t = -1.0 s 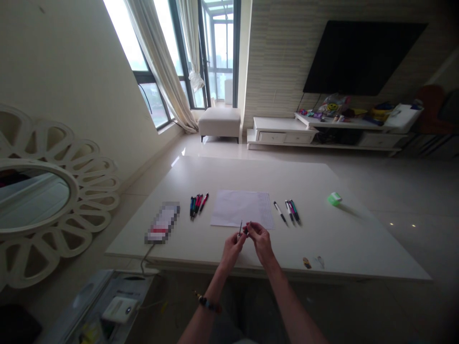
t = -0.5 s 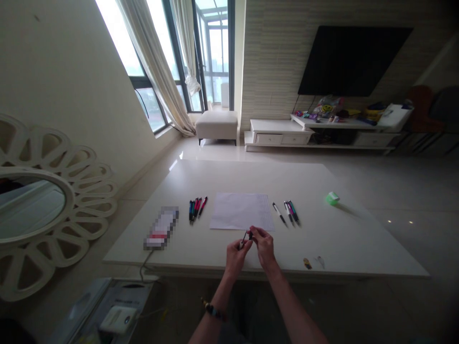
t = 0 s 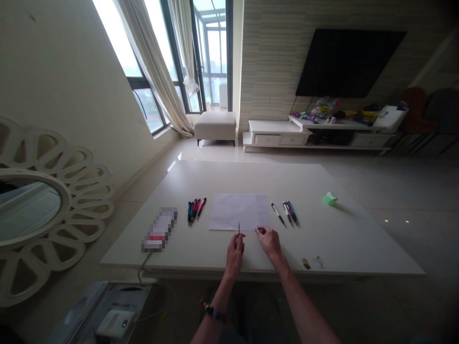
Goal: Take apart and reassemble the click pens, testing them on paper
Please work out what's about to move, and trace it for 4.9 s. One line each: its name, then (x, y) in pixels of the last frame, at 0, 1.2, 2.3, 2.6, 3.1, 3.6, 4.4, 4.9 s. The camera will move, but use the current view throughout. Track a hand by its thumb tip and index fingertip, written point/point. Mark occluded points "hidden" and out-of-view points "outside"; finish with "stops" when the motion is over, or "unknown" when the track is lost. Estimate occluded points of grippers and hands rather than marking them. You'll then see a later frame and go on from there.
ink refill of white pen: (239, 228) (249, 237) (253, 234) (253, 234) (253, 234) (251, 231) (253, 221) (248, 226)
left hand: (243, 236)/(246, 237) (250, 246)/(253, 249) (224, 233)/(223, 233) (189, 246)/(187, 249) (223, 239)/(220, 241) (241, 233)/(241, 235) (238, 238)/(243, 231) (241, 238)/(243, 232)
right hand: (257, 228)/(257, 229) (248, 239)/(246, 242) (286, 237)/(283, 240) (290, 238)/(286, 246) (277, 238)/(276, 243) (254, 242)/(254, 240) (249, 226)/(247, 229) (247, 227)/(246, 232)

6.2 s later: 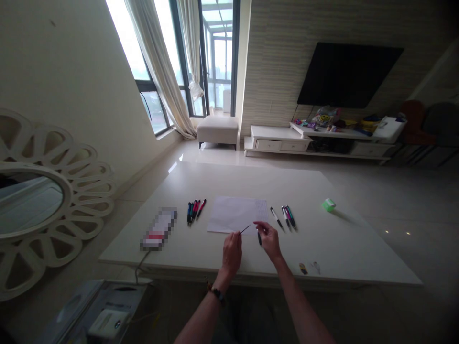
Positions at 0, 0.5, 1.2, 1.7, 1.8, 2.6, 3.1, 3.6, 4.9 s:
black grip section of white pen: (260, 238) (260, 238) (260, 238) (258, 232) (258, 232) (251, 228) (256, 226) (253, 226) (249, 238)
right hand: (258, 225)/(256, 222) (253, 224)/(253, 223) (253, 226)/(252, 225) (248, 232)/(250, 232) (252, 232)/(255, 234) (257, 224)/(255, 227) (263, 223)/(261, 226) (260, 224)/(258, 227) (252, 232)/(257, 243)

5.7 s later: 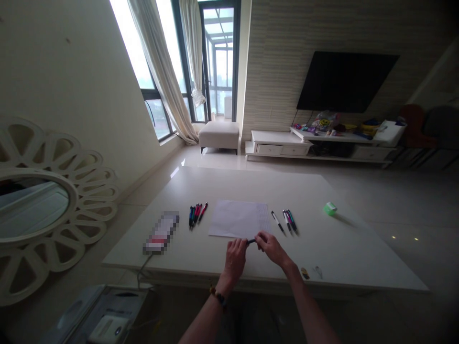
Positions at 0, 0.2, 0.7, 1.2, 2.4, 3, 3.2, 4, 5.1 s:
white pen barrel: (246, 243) (246, 242) (246, 244) (246, 243) (248, 245) (269, 228) (276, 215) (264, 196) (269, 200)
black grip section of white pen: (252, 241) (252, 240) (253, 242) (252, 241) (254, 244) (258, 229) (270, 221) (256, 196) (261, 202)
left hand: (246, 246)/(248, 243) (247, 246)/(248, 243) (248, 246)/(249, 244) (248, 247)/(250, 245) (248, 248)/(250, 245) (255, 237)/(259, 238) (233, 231)/(236, 227) (223, 230)/(227, 221) (223, 230)/(228, 220)
right hand: (255, 236)/(258, 246) (256, 235)/(259, 247) (256, 236)/(260, 247) (257, 236)/(261, 248) (259, 236)/(261, 250) (269, 230)/(266, 229) (284, 211)/(277, 216) (264, 194)/(258, 200) (262, 203)/(260, 206)

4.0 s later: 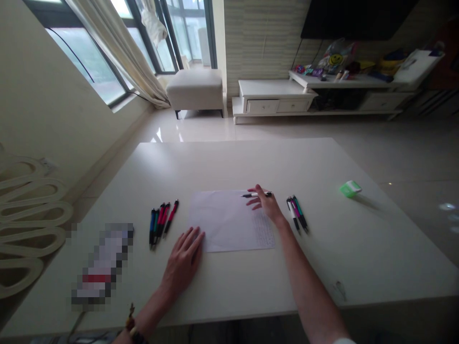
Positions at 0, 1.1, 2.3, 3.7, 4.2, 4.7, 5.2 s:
white pen barrel: (261, 195) (268, 196) (283, 212) (296, 235) stops
black grip section of white pen: (247, 195) (256, 200) hidden (304, 250) stops
red pen barrel: (173, 212) (173, 212) (173, 212) (197, 213) (224, 260) (224, 255) (223, 255)
black grip section of red pen: (166, 228) (166, 228) (166, 228) (196, 236) (247, 267) (237, 257) (236, 258)
left hand: (200, 249)/(205, 233) (200, 249)/(206, 232) (198, 251)/(204, 237) (193, 248)/(196, 245) (217, 284)/(216, 267) (216, 276)/(221, 273) (213, 276)/(219, 275)
right hand: (260, 187)/(251, 194) (257, 196)/(254, 201) (280, 214)/(279, 202) (269, 279)/(261, 271) (235, 288)/(235, 282) (241, 261)/(245, 280) (239, 266)/(243, 275)

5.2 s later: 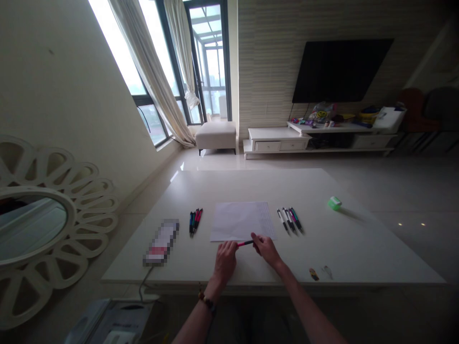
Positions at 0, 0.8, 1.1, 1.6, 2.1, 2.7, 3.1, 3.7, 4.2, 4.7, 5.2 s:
black grip section of red pen: (250, 242) (250, 242) (249, 242) (251, 243) (250, 241) (250, 242) (248, 240) (250, 236) (264, 232) hidden hidden
right hand: (252, 235)/(255, 247) (249, 241)/(250, 242) (249, 241)/(249, 242) (249, 239)/(249, 242) (248, 239)/(249, 240) (249, 238)/(248, 240) (244, 242)/(243, 240) (250, 234)/(251, 228) (260, 230)/(260, 222) (247, 236)/(246, 238) (254, 235)/(256, 238)

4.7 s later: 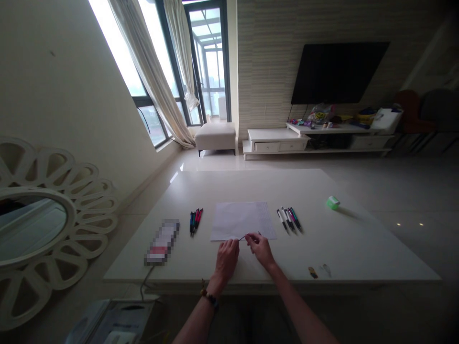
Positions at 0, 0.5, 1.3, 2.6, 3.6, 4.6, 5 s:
ink refill of red pen: (243, 238) (243, 236) (253, 231) (253, 238) (251, 235) (240, 229) (234, 237)
left hand: (237, 246)/(239, 247) (236, 245)/(239, 247) (236, 244)/(237, 242) (193, 253)/(192, 258) (233, 250)/(233, 250) (228, 250)/(230, 245) (230, 249)/(230, 245)
right hand: (248, 236)/(246, 238) (255, 234)/(256, 238) (250, 227)/(249, 232) (291, 238)/(288, 245) (255, 240)/(254, 237) (241, 227)/(239, 232) (235, 239)/(233, 243)

